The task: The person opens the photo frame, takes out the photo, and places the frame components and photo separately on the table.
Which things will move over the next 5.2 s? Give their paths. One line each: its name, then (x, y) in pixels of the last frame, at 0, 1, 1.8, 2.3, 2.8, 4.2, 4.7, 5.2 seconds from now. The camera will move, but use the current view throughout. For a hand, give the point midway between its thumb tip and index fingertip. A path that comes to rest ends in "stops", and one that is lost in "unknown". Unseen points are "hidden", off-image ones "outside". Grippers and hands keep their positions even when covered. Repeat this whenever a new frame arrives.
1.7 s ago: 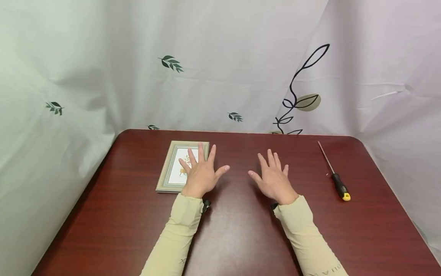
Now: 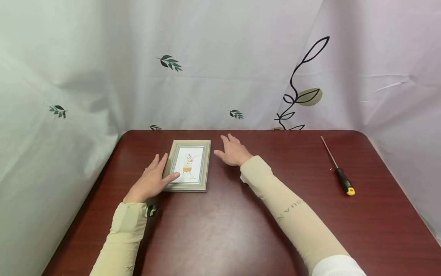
photo frame: (187, 165) (187, 165) (188, 165) (191, 163) (194, 160) (212, 157) (215, 156) (218, 155)
left hand: (167, 165) (165, 183) (165, 184) (166, 181) (169, 178) (187, 168) (193, 164) (197, 165)
right hand: (215, 143) (206, 138) (201, 144) (205, 143) (209, 140) (230, 142) (233, 139) (233, 135)

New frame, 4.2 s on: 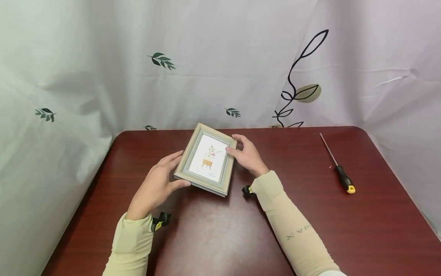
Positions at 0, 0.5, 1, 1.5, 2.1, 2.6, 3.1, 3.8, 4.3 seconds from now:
photo frame: (208, 159) (211, 158) (214, 156) (217, 156) (221, 157) (225, 157) (228, 156) (232, 156) (235, 154)
left hand: (183, 171) (188, 167) (193, 168) (197, 169) (206, 172) (213, 175) (219, 179) (224, 179) (224, 177)
right hand: (227, 141) (230, 138) (229, 135) (229, 135) (231, 131) (234, 129) (236, 130) (238, 129) (241, 128)

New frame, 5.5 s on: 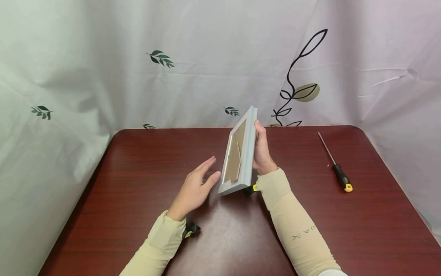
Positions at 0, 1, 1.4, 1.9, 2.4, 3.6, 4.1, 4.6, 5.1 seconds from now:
photo frame: (238, 152) (238, 152) (238, 154) (237, 154) (236, 154) (236, 154) (237, 156) (238, 160) (239, 163)
left hand: (215, 166) (221, 172) (220, 174) (219, 175) (217, 173) (212, 169) (212, 169) (215, 171) (218, 174)
right hand: (248, 122) (248, 120) (247, 122) (245, 126) (246, 123) (255, 129) (252, 135) (254, 142) (256, 149)

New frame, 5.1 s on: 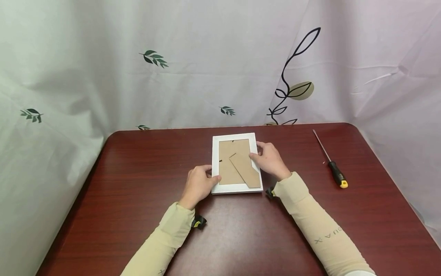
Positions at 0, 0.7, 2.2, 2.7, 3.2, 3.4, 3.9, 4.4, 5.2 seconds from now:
screwdriver with black and yellow handle: (330, 161) (330, 161) (330, 161) (330, 161) (330, 161) (330, 161) (326, 159) (303, 161) (267, 173)
left hand: (215, 174) (217, 177) (211, 164) (216, 164) stops
right hand: (252, 148) (252, 152) (280, 153) (315, 157) (334, 166) (335, 168) (331, 165) (307, 165) (268, 181)

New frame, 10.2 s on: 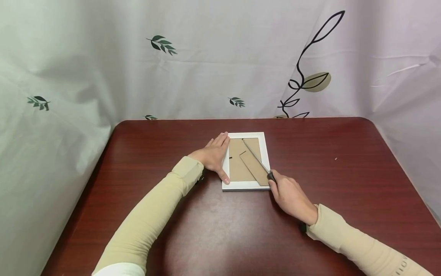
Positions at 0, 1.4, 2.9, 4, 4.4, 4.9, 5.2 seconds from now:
screwdriver with black and yellow handle: (269, 173) (268, 174) (267, 173) (267, 172) (269, 172) (273, 157) (264, 147)
right hand: (269, 182) (268, 182) (266, 181) (267, 179) (268, 177) (272, 166) (263, 148)

